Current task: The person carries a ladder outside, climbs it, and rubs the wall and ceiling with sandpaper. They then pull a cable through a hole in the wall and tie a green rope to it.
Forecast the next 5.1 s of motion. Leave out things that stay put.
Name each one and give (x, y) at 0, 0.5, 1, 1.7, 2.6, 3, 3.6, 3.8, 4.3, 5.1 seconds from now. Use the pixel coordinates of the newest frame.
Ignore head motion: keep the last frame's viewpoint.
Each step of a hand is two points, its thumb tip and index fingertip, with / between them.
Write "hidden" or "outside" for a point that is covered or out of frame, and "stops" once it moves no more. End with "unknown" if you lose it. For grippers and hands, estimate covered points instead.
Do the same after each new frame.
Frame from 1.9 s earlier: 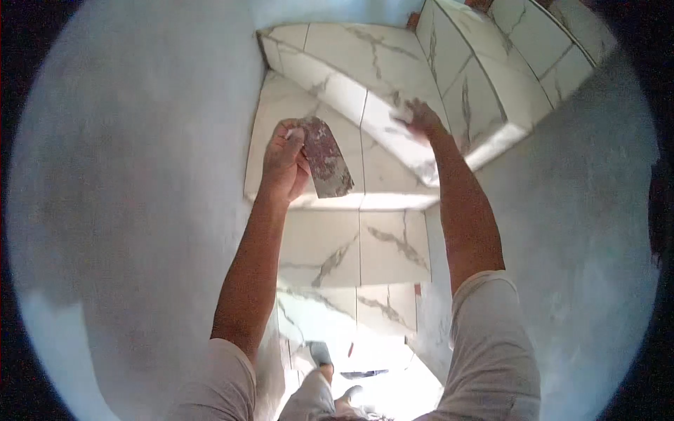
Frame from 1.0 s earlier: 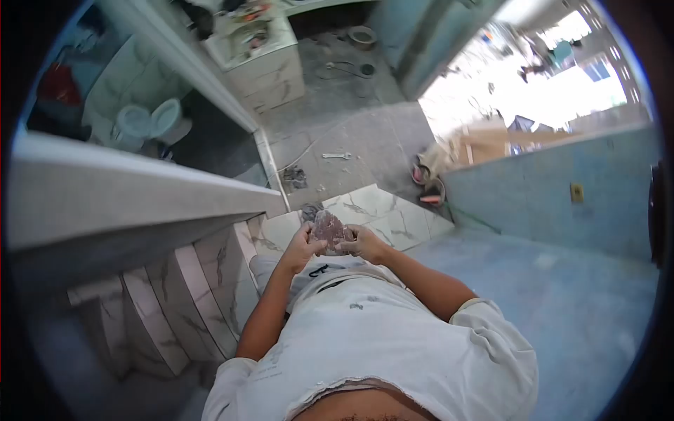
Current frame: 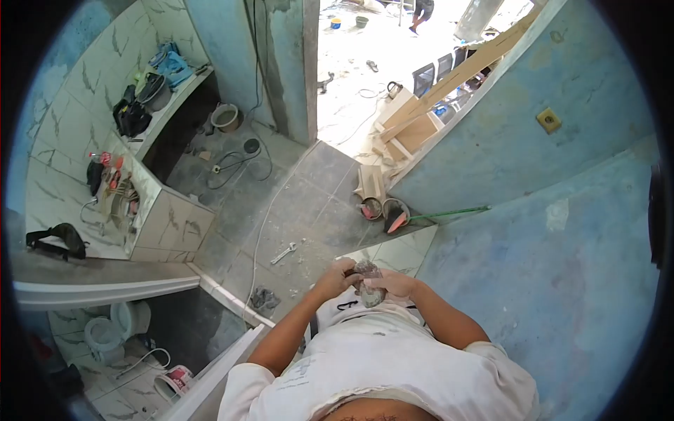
reddish-brown sandpaper: (368, 282) (353, 182) (344, 114) (381, 72) (375, 37) (380, 24) outside outside outside outside
left hand: (357, 273)/(353, 271) (326, 177)/(317, 163) (334, 96)/(347, 100) (379, 56)/(380, 66) (374, 36)/(374, 39) (380, 22)/(381, 24) outside outside outside outside
right hand: (365, 279)/(355, 278) (354, 189)/(354, 189) (347, 110)/(348, 113) (382, 72)/(384, 74) (374, 35)/(371, 36) (383, 22)/(378, 23) outside outside outside outside

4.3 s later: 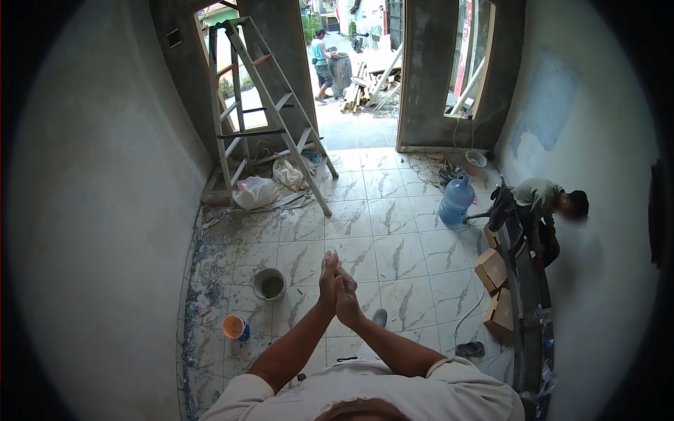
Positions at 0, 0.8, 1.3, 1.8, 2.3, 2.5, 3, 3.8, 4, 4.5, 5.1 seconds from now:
reddish-brown sandpaper: (347, 281) (403, 127) (339, 109) (310, 106) (303, 112) (302, 104) (279, 108) (311, 97) (324, 97) (392, 95) hidden
aluminium stepladder with red steps: (263, 111) (263, 111) (263, 111) (263, 111) (263, 111) (263, 111) (287, 105) (316, 87) (334, 81) (392, 83) (405, 92)
left hand: (320, 254)/(324, 251) (285, 150)/(285, 160) (291, 121)/(294, 129) (297, 104)/(299, 111) (271, 108)/(271, 110) (215, 104)/(214, 107) (209, 95)/(215, 100) (251, 68)/(246, 75) (266, 62)/(260, 66) (307, 38)/(307, 46) (327, 41)/(328, 52)
right hand: (357, 270)/(354, 260) (398, 123)/(399, 125) (329, 109)/(327, 112) (310, 100)/(307, 103) (305, 107)/(304, 114) (301, 99)/(302, 107) (284, 102)/(280, 106) (310, 94)/(312, 98) (323, 93)/(326, 97) (385, 94)/(388, 99) (400, 97)/(400, 101)

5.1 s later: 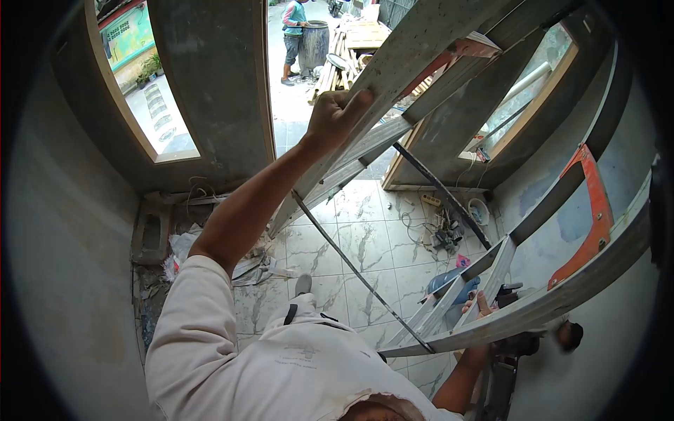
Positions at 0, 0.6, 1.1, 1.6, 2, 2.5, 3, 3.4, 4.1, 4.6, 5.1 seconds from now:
reddish-brown sandpaper: hidden hidden hidden hidden hidden hidden hidden (257, 62) (264, 99) (272, 80) (251, 83)
aluminium stepladder with red steps: (463, 200) (409, 96) (385, 61) (347, 49) (309, 41) (296, 23) (268, 32) (223, 58) (233, 89) (234, 96) (229, 92)
left hand: (367, 93)/(352, 120) (330, 44)/(331, 60) (322, 29)/(322, 42) (290, 32)/(291, 42) (259, 33)/(260, 42) (246, 13)/(246, 23) (217, 31)/(221, 38) (177, 68)/(183, 73) (240, 74)/(229, 81) (242, 98)/(241, 100) (241, 102)/(240, 103)
right hand: (483, 287)/(478, 291) (434, 180)/(433, 188) (410, 127)/(412, 131) (375, 103)/(373, 105) (336, 79)/(335, 84) (325, 46)/(326, 49) (299, 49)/(298, 52) (248, 65)/(250, 66) (257, 98)/(257, 102) (271, 79)/(269, 82) (251, 79)/(249, 85)

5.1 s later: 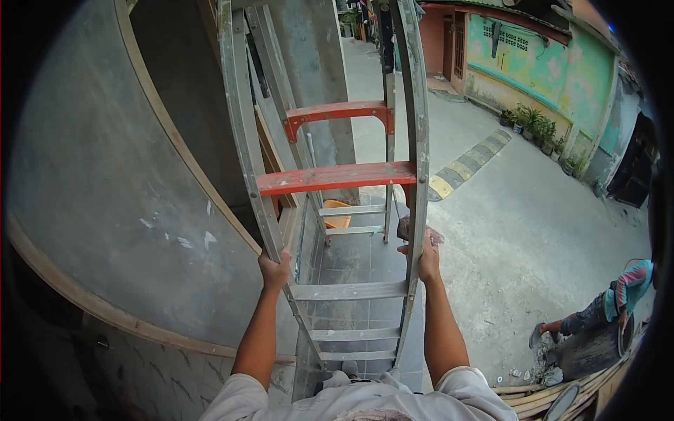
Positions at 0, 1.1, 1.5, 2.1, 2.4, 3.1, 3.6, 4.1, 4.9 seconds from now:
reddish-brown sandpaper: (419, 233) (432, 238) (432, 243) (423, 234) (425, 238) (428, 236) (487, 52) outside outside
aluminium stepladder with red steps: (337, 189) (346, 169) (338, 169) (332, 178) (334, 190) (321, 90) stops
left hand: (284, 248)/(283, 245) (292, 236)/(288, 233) (285, 239)/(280, 237) (278, 229)/(274, 231) (278, 226)/(274, 229) (281, 229)/(277, 232) (285, 234)/(278, 231) (291, 242)/(283, 235) unknown
right hand: (430, 229)/(412, 231) (432, 229)/(416, 227) (432, 233)/(417, 229) (421, 229)/(408, 221) (423, 228)/(408, 220) (425, 227)/(409, 220) (488, 55)/(473, 44) outside outside

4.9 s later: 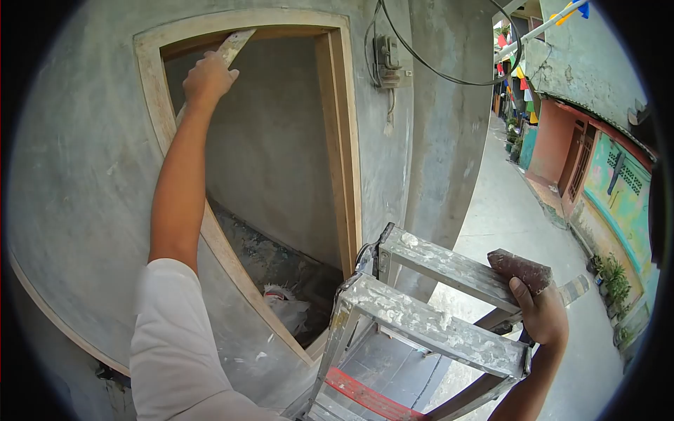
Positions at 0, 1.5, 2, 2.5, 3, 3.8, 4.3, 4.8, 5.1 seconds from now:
reddish-brown sandpaper: (520, 270) (505, 260) (489, 137) outside outside outside outside hidden outside
left hand: (229, 68)/(211, 60) (227, 78)/(210, 67) (229, 77)/(219, 76) (232, 95)/(220, 94) (232, 92)/(217, 81) (218, 101)/(203, 91) unknown
right hand: (514, 277)/(507, 262) (509, 276)/(501, 252) (493, 235)/(492, 232) outside/(410, 8) outside outside outside unknown

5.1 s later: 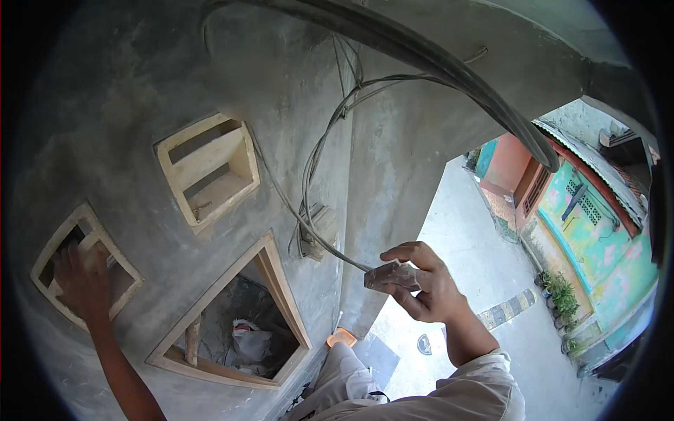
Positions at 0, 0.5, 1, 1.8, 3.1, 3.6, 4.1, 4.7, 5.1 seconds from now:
reddish-brown sandpaper: (392, 278) (371, 285) (418, 176) (409, 145) hidden hidden hidden (307, 271) (340, 249)
looped black cable: (337, 121) (322, 153) (362, 149) (363, 110) (299, 173) stops
left hand: (90, 247)/(70, 241) (86, 245)/(67, 237) (87, 239)/(70, 226) (102, 201)/(87, 177) unknown
right hand: (396, 285)/(389, 276) (375, 289)/(376, 283) (425, 177)/(419, 171) (417, 148)/(415, 141) unknown

